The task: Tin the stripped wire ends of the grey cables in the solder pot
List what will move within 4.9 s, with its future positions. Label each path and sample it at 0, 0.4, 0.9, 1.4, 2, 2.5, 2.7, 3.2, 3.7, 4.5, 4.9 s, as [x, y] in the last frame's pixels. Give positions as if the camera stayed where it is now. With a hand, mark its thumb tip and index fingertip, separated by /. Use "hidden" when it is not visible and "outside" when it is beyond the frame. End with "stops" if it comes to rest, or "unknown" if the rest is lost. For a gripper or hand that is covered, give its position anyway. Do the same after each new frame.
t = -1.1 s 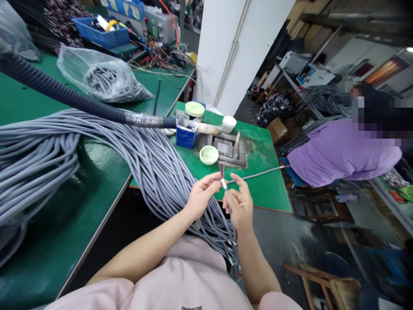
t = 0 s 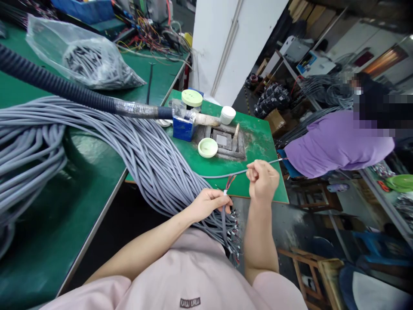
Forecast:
grey cable with stripped wire ends: [223, 214] [224, 216] [221, 211] [218, 205] [234, 194] [247, 142] [245, 138] [243, 140] [252, 137] stops
left hand: [232, 197]/[232, 206] [231, 199]/[229, 208] [223, 190]/[227, 199] [219, 185]/[223, 194] [211, 172]/[215, 182] [204, 170]/[207, 175] stops
right hand: [252, 162]/[246, 169] [223, 178]/[223, 187] [230, 181]/[226, 183] [228, 182]/[224, 180] [223, 183]/[218, 174] [222, 136]/[218, 137] [218, 134]/[215, 137] [216, 136]/[212, 139] [226, 131]/[222, 133] [236, 125]/[233, 130] [235, 126]/[232, 131]

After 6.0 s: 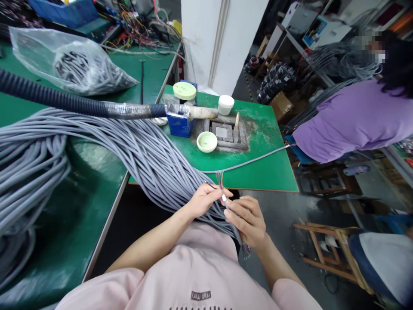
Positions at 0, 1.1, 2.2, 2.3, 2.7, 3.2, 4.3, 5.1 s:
grey cable with stripped wire ends: [232, 220] [229, 222] [231, 212] [232, 213] [231, 213] [231, 210] [231, 209] [240, 197]
left hand: [223, 192]/[231, 197] [220, 192]/[221, 199] [226, 183]/[222, 194] [228, 185]/[223, 195] [225, 184]/[224, 188] [224, 184]/[221, 186] [224, 182]/[221, 185] [226, 184]/[225, 185]
right hand: [231, 219]/[225, 213] [227, 220]/[223, 214] [236, 207]/[230, 201] [230, 202]/[229, 196] [225, 197]/[227, 199] [223, 190]/[223, 189] [226, 188]/[225, 189] [227, 179]/[229, 182]

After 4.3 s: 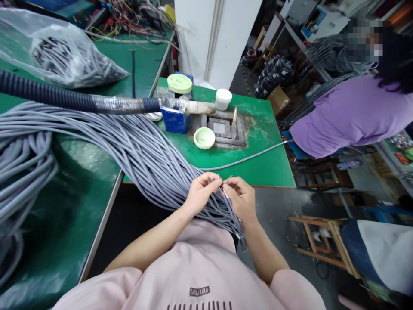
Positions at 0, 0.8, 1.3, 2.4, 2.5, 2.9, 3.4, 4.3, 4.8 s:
grey cable with stripped wire ends: [230, 207] [238, 195] [262, 177] [244, 161] [244, 161] [252, 161] [271, 232] hidden hidden
grey cable with stripped wire ends: [256, 155] [256, 155] [256, 155] [256, 155] [256, 155] [256, 155] [256, 155] [325, 202] [228, 202]
left hand: [223, 180]/[219, 183] [225, 182]/[223, 183] [224, 184]/[228, 176] [212, 176]/[216, 173] [212, 176]/[216, 173] [212, 175]/[216, 173] [221, 171]/[222, 168] [229, 188]/[229, 185] [229, 183]/[229, 187]
right hand: [224, 185]/[223, 187] [226, 177]/[228, 179] [240, 141]/[242, 145] [226, 126]/[224, 126] [226, 127]/[223, 126] [232, 121]/[231, 123] [294, 214]/[293, 214] [327, 195]/[318, 182] [229, 214]/[221, 208]

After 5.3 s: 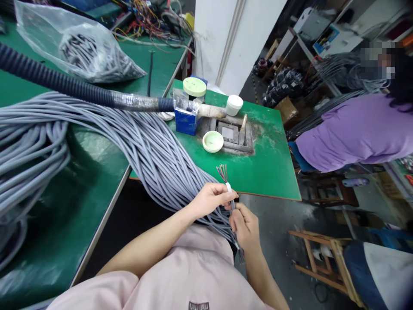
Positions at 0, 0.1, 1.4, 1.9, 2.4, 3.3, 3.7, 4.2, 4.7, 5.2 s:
grey cable with stripped wire ends: [232, 205] [231, 201] [229, 204] [234, 205] [234, 208] [235, 198] [237, 184] [236, 171] [241, 191] [242, 186]
left hand: [238, 194]/[235, 198] [232, 187]/[232, 191] [221, 182]/[219, 181] [226, 185]/[223, 185] [232, 188]/[228, 191] [232, 186]/[230, 192] [231, 184]/[229, 187] [228, 180]/[226, 184] [215, 173]/[215, 173] [215, 172]/[215, 173]
right hand: [234, 209]/[227, 213] [234, 207]/[226, 210] [232, 207]/[225, 212] [235, 206]/[230, 199] [230, 192]/[227, 182] [230, 194]/[229, 196] [232, 185]/[232, 189] [230, 172]/[230, 177] [216, 140]/[222, 144] [212, 140]/[215, 144]

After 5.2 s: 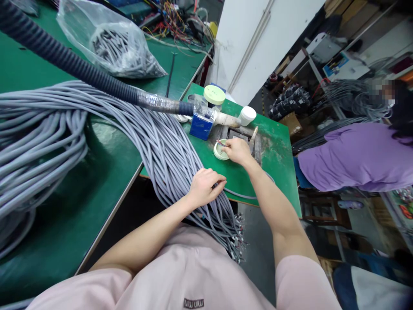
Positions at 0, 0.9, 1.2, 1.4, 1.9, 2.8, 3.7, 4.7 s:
right hand: [224, 148]/[226, 151] [244, 139]/[247, 144] [244, 140]/[247, 144] [244, 141]/[247, 145] [245, 139]/[248, 143] [224, 148]/[226, 150] [245, 141]/[247, 144] [245, 141]/[249, 146]

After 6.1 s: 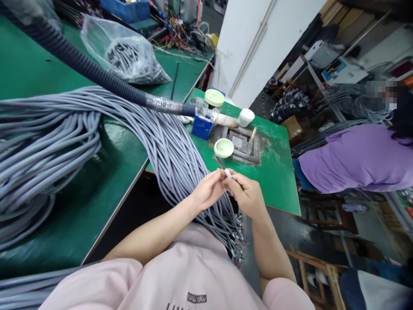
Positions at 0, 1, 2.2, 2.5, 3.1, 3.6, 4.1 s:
grey cable with stripped wire ends: [230, 177] [226, 196] [230, 195] [228, 193] [233, 195] [274, 167] [257, 150]
left hand: [222, 168]/[231, 178] [231, 179]/[230, 176] [231, 180]/[237, 182] [229, 177]/[233, 176] [226, 170]/[232, 170] [219, 168]/[222, 168] [219, 169]/[222, 169]
right hand: [228, 180]/[224, 186] [220, 157]/[222, 166] [232, 163]/[232, 168] [242, 165]/[239, 168] [231, 189]/[224, 184] [248, 146]/[241, 144] [231, 136]/[229, 139]

